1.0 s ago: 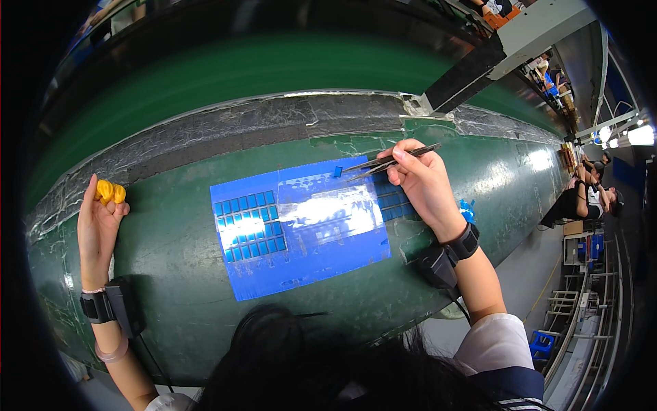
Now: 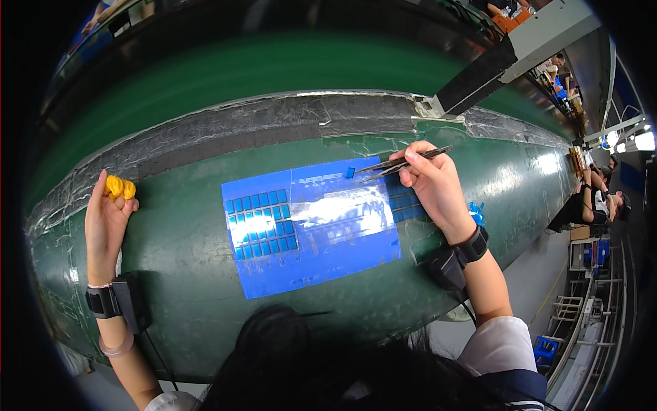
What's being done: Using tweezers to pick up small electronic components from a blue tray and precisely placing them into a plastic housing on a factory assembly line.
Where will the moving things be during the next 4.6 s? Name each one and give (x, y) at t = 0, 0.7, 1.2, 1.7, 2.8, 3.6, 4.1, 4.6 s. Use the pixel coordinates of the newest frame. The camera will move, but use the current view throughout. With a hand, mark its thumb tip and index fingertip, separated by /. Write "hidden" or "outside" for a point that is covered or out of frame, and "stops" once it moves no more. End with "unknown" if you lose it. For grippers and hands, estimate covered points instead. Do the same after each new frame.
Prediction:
metal tweezers: (403, 162) (402, 163) (404, 162) (407, 161) (415, 160) (429, 152) stops
small blue rectangular component: (351, 172) (350, 174) (355, 174) (360, 174) (367, 178) (376, 162) (380, 160) (380, 158)

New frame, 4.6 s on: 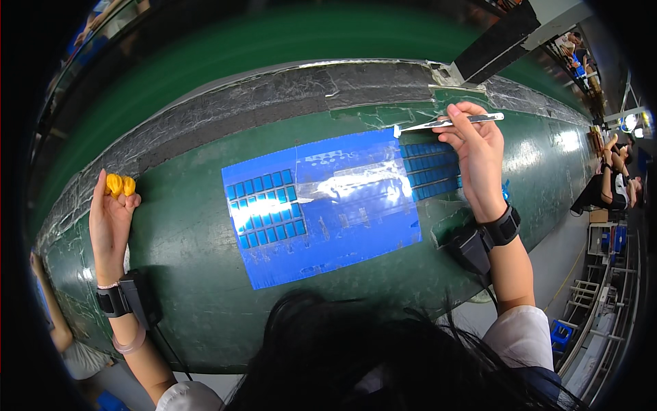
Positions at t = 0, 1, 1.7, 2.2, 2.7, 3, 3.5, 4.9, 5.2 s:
right hand: (457, 110)/(454, 106) (463, 107)/(459, 102) (461, 106)/(456, 104) (461, 102)/(459, 92) (462, 103)/(460, 91) (461, 102)/(452, 89) (461, 103)/(455, 93) stops

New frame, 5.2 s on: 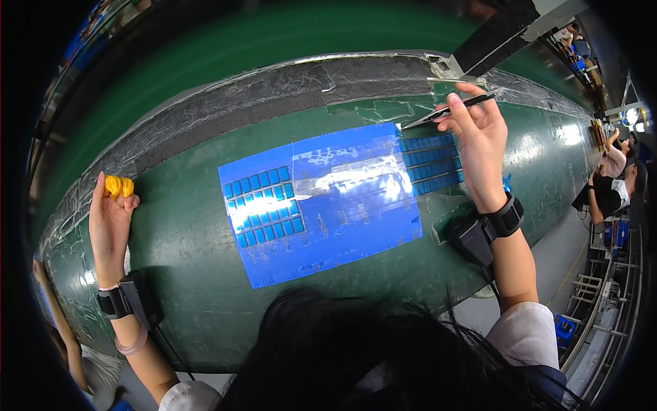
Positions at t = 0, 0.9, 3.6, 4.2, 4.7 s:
small blue rectangular component: (398, 129) (394, 142) (391, 146) (388, 150) (395, 145)
right hand: (454, 98)/(456, 86) (450, 101)/(446, 90) (447, 107)/(447, 92) (449, 107)/(444, 92) (452, 108)/(451, 94)

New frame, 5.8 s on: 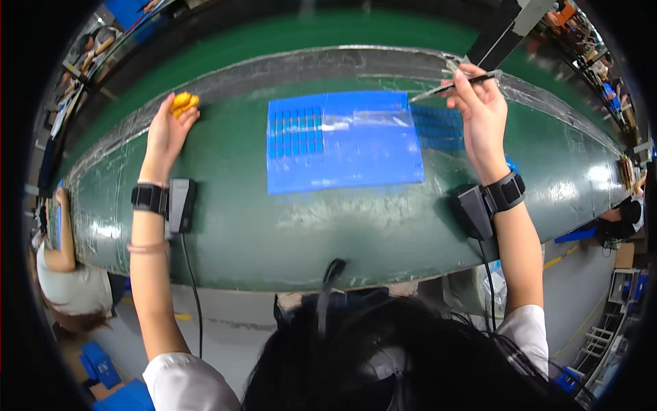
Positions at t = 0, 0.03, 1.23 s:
left hand: (172, 95)/(185, 97) (174, 94)/(188, 95) (196, 97)/(218, 104)

